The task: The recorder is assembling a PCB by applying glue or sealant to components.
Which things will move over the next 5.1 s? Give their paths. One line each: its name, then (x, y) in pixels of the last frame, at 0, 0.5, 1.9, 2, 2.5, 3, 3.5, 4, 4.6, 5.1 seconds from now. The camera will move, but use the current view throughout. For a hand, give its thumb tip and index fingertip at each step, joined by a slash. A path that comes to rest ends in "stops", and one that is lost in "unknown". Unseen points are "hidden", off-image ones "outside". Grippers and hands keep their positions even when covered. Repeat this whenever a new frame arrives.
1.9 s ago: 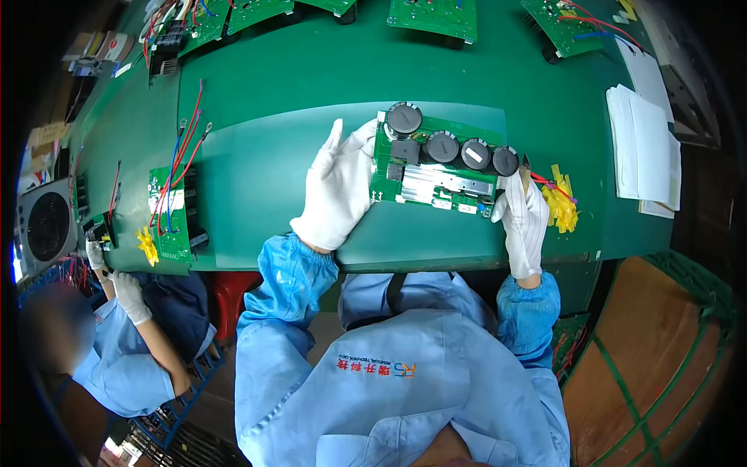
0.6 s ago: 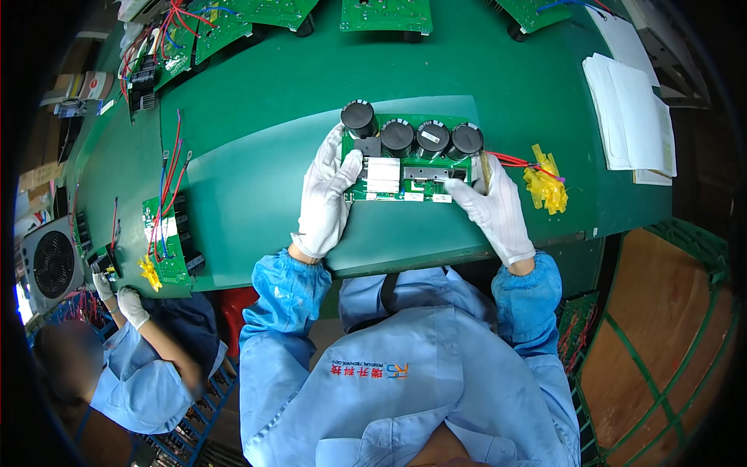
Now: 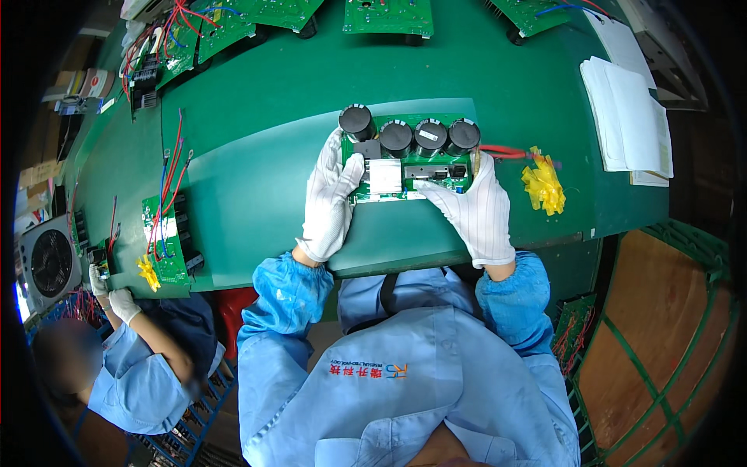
green circuit board with four black capacitors, heatsink and red wires: (409, 159) (411, 157) (416, 172) stops
thin wooden stick tool: (476, 160) (478, 162) (496, 200) (500, 206) (487, 216) (468, 206) stops
left hand: (359, 159)/(349, 127) (363, 158)/(349, 126) (367, 176)/(344, 128) stops
right hand: (422, 184)/(464, 156) (431, 173)/(461, 156) (487, 203)/(488, 186) (491, 209)/(491, 194) (484, 217)/(482, 192) (484, 213)/(475, 191) (481, 211)/(481, 200) (481, 214)/(476, 196) stops

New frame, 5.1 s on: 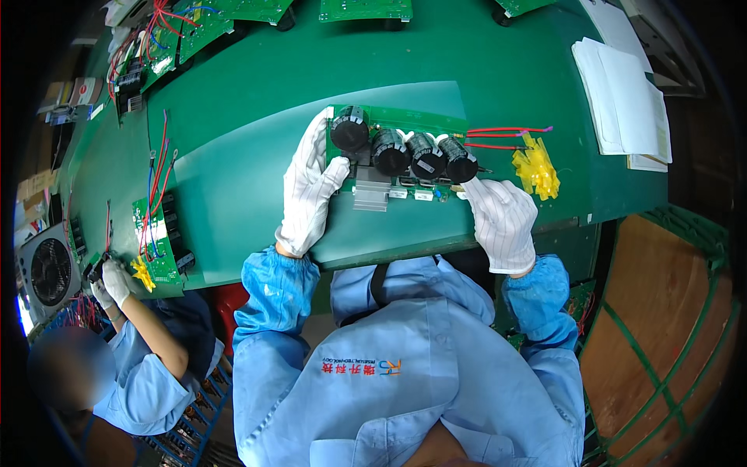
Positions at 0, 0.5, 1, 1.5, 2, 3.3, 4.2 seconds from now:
thin wooden stick tool: (458, 189) (457, 189) (457, 191) (452, 216) (448, 210) stops
left hand: (350, 163)/(328, 113) (350, 162)/(327, 112) (350, 162)/(329, 112) (352, 177)/(322, 121) stops
right hand: (473, 200)/(464, 177) (472, 200)/(464, 179) (473, 199)/(466, 180) (469, 235)/(465, 203) (468, 231)/(462, 205) (468, 224)/(457, 198) (470, 227)/(455, 198)

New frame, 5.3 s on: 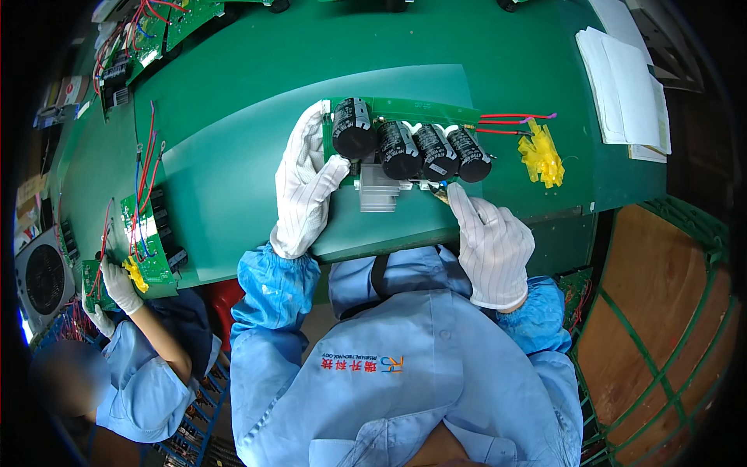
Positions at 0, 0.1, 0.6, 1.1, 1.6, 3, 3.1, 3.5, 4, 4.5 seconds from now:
green circuit board with four black capacitors, heatsink and red wires: (405, 148) (407, 148) (407, 147) (403, 144) (403, 143) (448, 133) (441, 130) (410, 92) (391, 125) (427, 161)
thin wooden stick tool: (444, 198) (448, 197) (451, 195) (447, 199) (444, 198) (514, 208) (511, 207) (507, 199) (537, 179) (535, 149)
left hand: (350, 166)/(321, 106) (352, 166)/(322, 105) (351, 165)/(323, 105) (349, 160)/(326, 101) (348, 160)/(328, 99) (346, 103)/(394, 44) (348, 103)/(392, 47) (320, 82)/(363, 26) (297, 94)/(299, 63) (336, 124)/(341, 90)
right hand: (469, 218)/(458, 185) (470, 218)/(460, 184) (471, 215)/(462, 186) (470, 214)/(460, 185) (471, 215)/(463, 195) (519, 223)/(531, 202) (518, 222)/(529, 202) (515, 212)/(526, 190) (513, 168)/(503, 146) (497, 169)/(496, 136)

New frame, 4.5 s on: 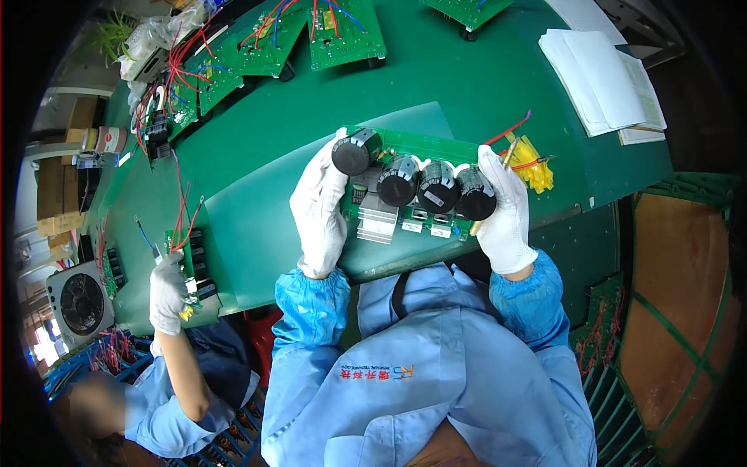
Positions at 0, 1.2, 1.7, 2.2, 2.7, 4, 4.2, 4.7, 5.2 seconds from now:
green circuit board with four black capacitors, heatsink and red wires: (414, 187) (453, 177) (428, 197) (405, 202) (390, 198) (384, 172) stops
thin wooden stick tool: (508, 158) (555, 166) (533, 166) (511, 165) hidden (439, 198) (434, 200) (443, 198) (433, 202)
left hand: (337, 167)/(339, 141) (376, 279)/(379, 295) (279, 235)/(330, 253) (315, 138)/(381, 140) (305, 151)/(340, 149) (301, 146)/(328, 149) (300, 145)/(327, 150) (300, 148)/(323, 148) (299, 144)/(330, 156)
right hand: (479, 184)/(470, 154) (496, 197)/(519, 165) (482, 200)/(491, 169) (476, 198)/(468, 171) (461, 185)/(452, 160) (474, 214)/(452, 186) (471, 218)/(448, 190) (478, 216)/(453, 186) (466, 221)/(446, 192)

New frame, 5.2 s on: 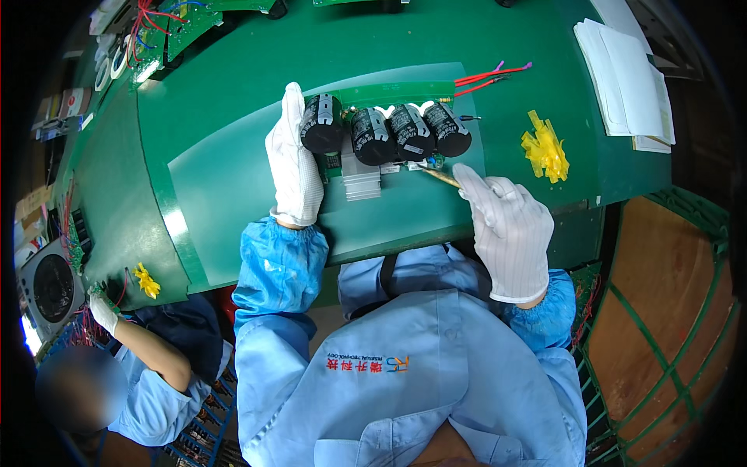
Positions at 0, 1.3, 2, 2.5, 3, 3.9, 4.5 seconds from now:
thin wooden stick tool: (445, 177) (447, 174) (465, 169) (464, 151) stops
left hand: (287, 93)/(323, 110) (288, 98)/(308, 92) (298, 103)/(301, 82) (294, 88)/(320, 91) (301, 91)/(306, 77) (302, 88)/(320, 89) (300, 86)/(320, 90)
right hand: (477, 202)/(463, 170) (477, 195)/(468, 168) (484, 189)/(477, 164) (484, 154)/(482, 146) stops

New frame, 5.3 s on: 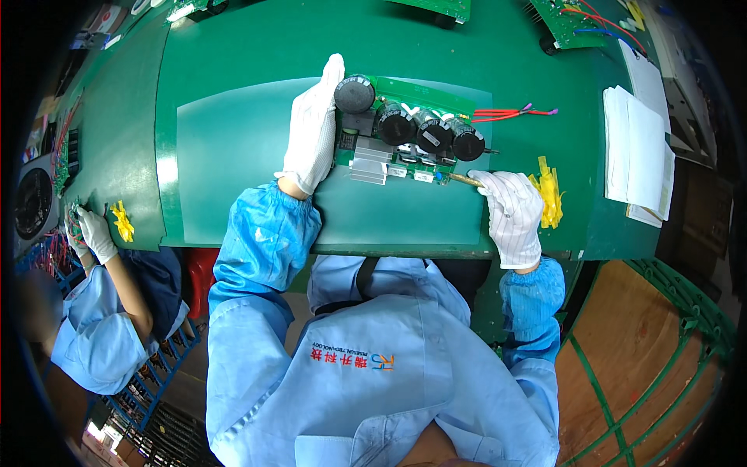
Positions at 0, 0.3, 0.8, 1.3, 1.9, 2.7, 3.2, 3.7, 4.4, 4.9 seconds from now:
thin wooden stick tool: (467, 180) (466, 179) (463, 193) (463, 192) (453, 176) (453, 176) (452, 175) (437, 169) (437, 175) (437, 178)
left hand: (330, 63)/(357, 84) (332, 63)/(360, 83) (328, 68)/(358, 84) (336, 63)/(356, 90) (337, 73)/(349, 80) (336, 69)/(350, 91) (335, 70)/(348, 83) (338, 78)/(349, 64) (341, 88)/(343, 60) (340, 77)/(349, 65)
right hand: (488, 189)/(481, 174) (489, 187)/(480, 171) (481, 210)/(479, 187) (468, 202)/(470, 184) (474, 190)/(471, 172) (476, 191)/(470, 172) (475, 189)/(471, 170) (462, 190)/(457, 166) (461, 193)/(455, 168) (464, 196)/(457, 171)

